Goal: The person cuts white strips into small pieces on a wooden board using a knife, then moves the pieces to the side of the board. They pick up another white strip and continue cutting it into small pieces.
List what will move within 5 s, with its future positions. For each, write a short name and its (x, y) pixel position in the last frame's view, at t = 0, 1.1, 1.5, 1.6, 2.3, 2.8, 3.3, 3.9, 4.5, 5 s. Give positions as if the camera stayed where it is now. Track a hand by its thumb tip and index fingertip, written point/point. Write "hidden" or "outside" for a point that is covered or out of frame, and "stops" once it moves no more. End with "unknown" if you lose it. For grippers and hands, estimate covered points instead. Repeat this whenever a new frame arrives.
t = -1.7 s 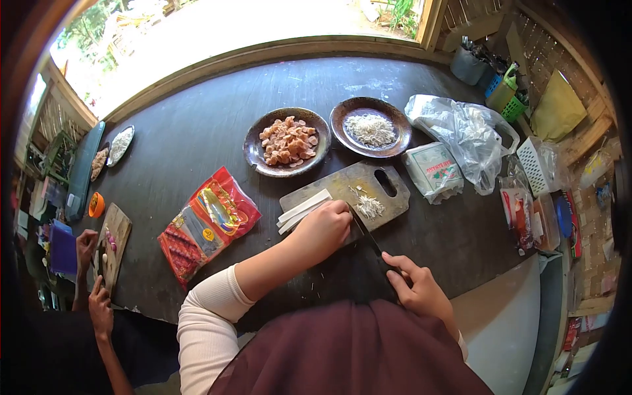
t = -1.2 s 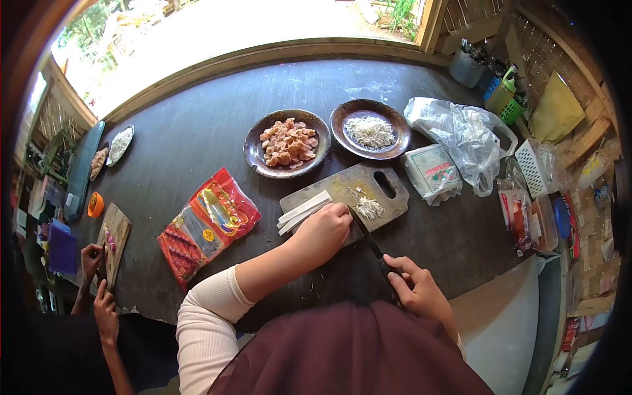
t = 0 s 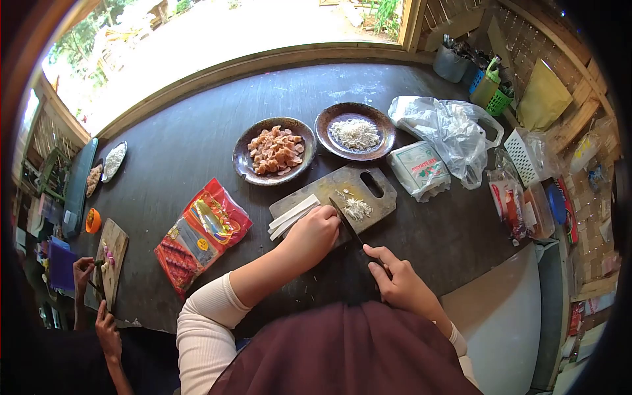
right hand: (373, 270)/(367, 252) (372, 271)/(367, 246) (370, 272)/(363, 249) (370, 270)/(363, 246) (365, 263)/(359, 239) (372, 274)/(365, 242) (376, 273)/(371, 244) (370, 265)/(366, 240) (378, 262)/(374, 239) (375, 268)/(372, 244)

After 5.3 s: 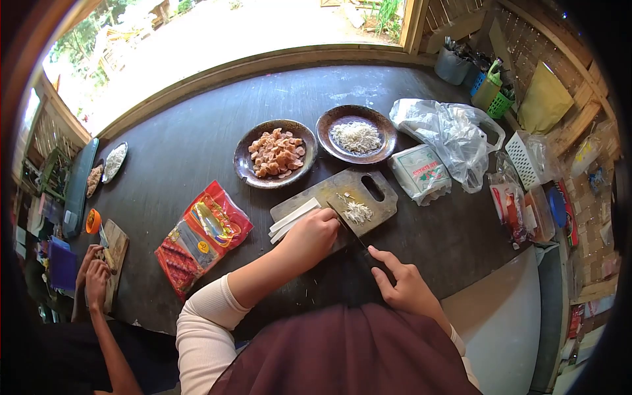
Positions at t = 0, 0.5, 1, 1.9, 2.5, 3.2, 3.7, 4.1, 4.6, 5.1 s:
right hand: (376, 273)/(372, 248) (373, 274)/(370, 250) (378, 276)/(374, 251) (383, 283)/(379, 259) (378, 279)/(374, 255) stops

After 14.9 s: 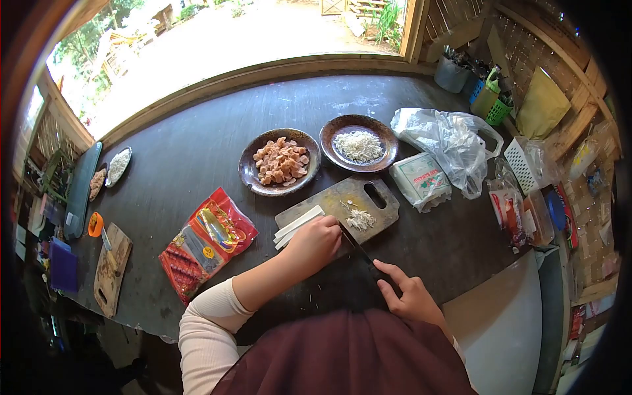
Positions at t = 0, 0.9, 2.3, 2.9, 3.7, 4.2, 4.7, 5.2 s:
right hand: (381, 285)/(378, 262) (378, 280)/(375, 257) (368, 283)/(365, 262) (371, 279)/(367, 258) (375, 284)/(372, 262) (373, 289)/(369, 266) (373, 287)/(370, 266) (379, 291)/(375, 271)

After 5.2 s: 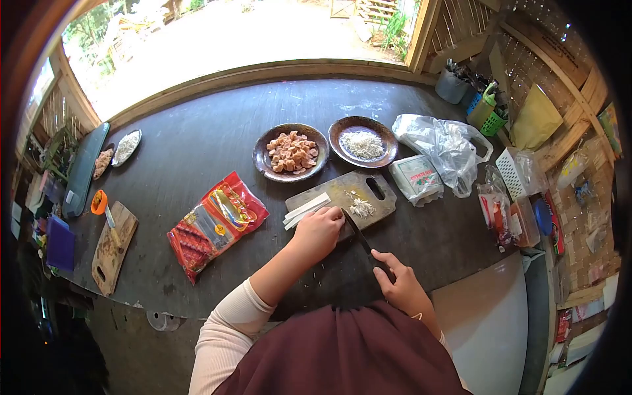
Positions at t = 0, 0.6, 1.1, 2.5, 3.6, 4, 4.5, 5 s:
black kitchen knife: (362, 242) (360, 238) (356, 232) (358, 237) (359, 232) (356, 234) (355, 229) (355, 228)
right hand: (378, 269)/(375, 252) (373, 267)/(371, 250) (369, 262)/(367, 243) (371, 267)/(370, 250) (368, 262)/(367, 244) (370, 264)/(368, 246) (368, 259)/(365, 240) (368, 256)/(365, 237)

